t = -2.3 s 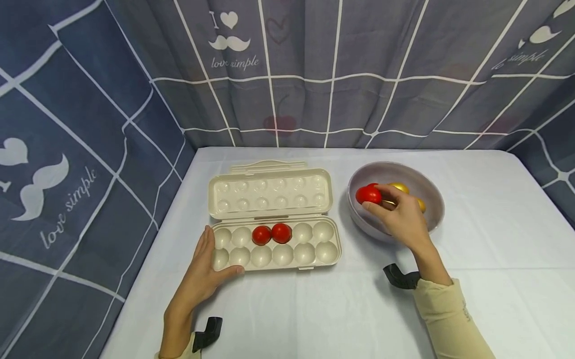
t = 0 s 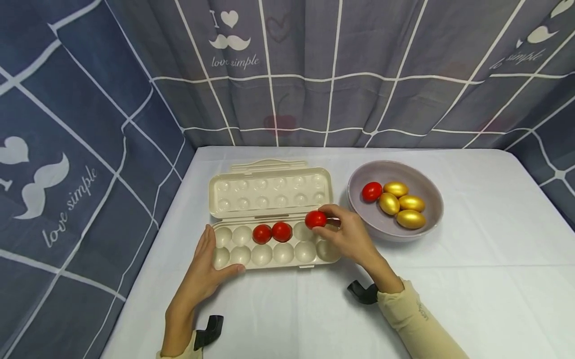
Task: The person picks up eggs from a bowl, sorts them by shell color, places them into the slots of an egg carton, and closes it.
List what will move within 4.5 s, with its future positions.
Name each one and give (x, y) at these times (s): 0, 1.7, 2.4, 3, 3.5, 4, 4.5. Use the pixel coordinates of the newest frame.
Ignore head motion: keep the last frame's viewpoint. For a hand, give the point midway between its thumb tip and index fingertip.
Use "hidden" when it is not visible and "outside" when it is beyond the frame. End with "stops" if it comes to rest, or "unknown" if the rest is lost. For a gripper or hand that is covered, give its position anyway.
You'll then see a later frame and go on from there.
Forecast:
red egg: (316, 219) (304, 231) stops
red egg: (372, 191) (372, 191) (372, 191) (372, 191) (372, 192) (369, 192) (361, 198)
right hand: (314, 223) (300, 232) (317, 217) (353, 196) (366, 190) (366, 190) (362, 196)

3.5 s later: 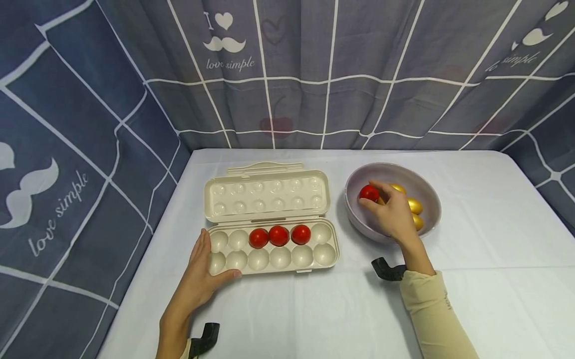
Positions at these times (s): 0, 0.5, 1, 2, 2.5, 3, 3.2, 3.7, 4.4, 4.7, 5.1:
red egg: (369, 194) (366, 195) (358, 201) (359, 206) (359, 204) (359, 201) (359, 196) (360, 194) (353, 193) (344, 199) (335, 211)
right hand: (364, 192) (364, 192) (359, 199) (359, 207) (359, 204) (357, 202) (357, 197) (358, 191) (353, 193) (344, 200) (334, 213)

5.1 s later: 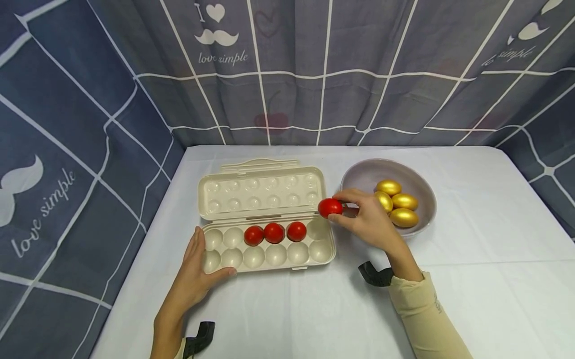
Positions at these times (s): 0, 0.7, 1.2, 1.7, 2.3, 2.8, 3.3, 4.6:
red egg: (331, 208) (318, 220) (315, 228) stops
right hand: (330, 210) (317, 223) (312, 232) (309, 232) (309, 229) (314, 218) (323, 208) (359, 192)

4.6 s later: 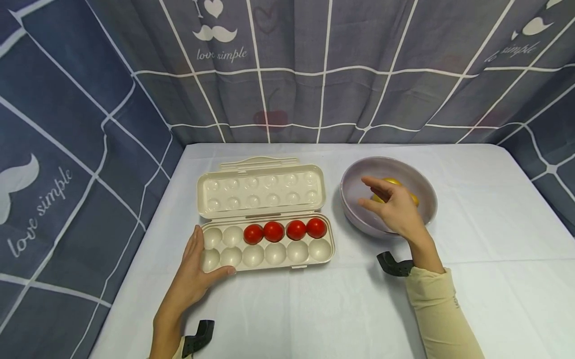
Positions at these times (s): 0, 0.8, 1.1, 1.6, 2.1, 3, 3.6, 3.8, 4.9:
gold egg: (379, 199) (379, 199) (382, 198) (377, 203) (373, 206) (372, 207) (371, 205) (370, 204) (372, 187)
right hand: (359, 191) (370, 192) (371, 193) (371, 196) (369, 203) (368, 206) (366, 206) (366, 205) (369, 188)

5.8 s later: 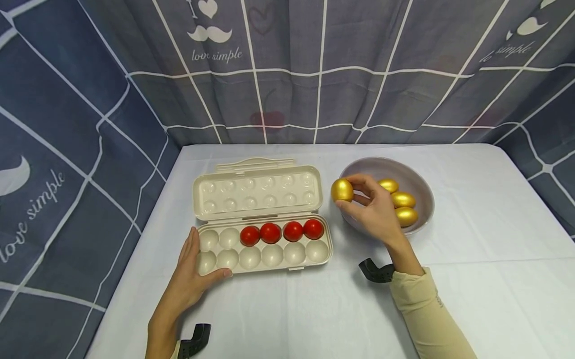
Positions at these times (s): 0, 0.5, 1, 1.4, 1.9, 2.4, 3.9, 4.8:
gold egg: (341, 191) (326, 200) (310, 210) (292, 225) (276, 240) (266, 248) (249, 255) (249, 256)
right hand: (340, 193) (325, 203) (306, 213) (287, 232) (268, 247) (259, 254) (242, 258) (242, 260)

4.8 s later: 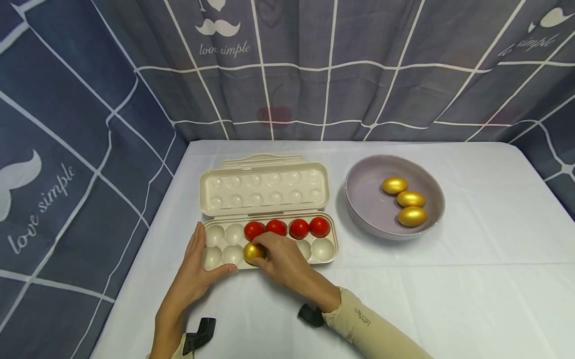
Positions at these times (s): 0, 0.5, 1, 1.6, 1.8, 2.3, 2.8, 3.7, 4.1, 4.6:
right hand: (247, 257) (249, 257) (256, 249) (289, 216) (298, 211) (322, 195) (352, 182) (371, 177) (384, 177) (384, 183)

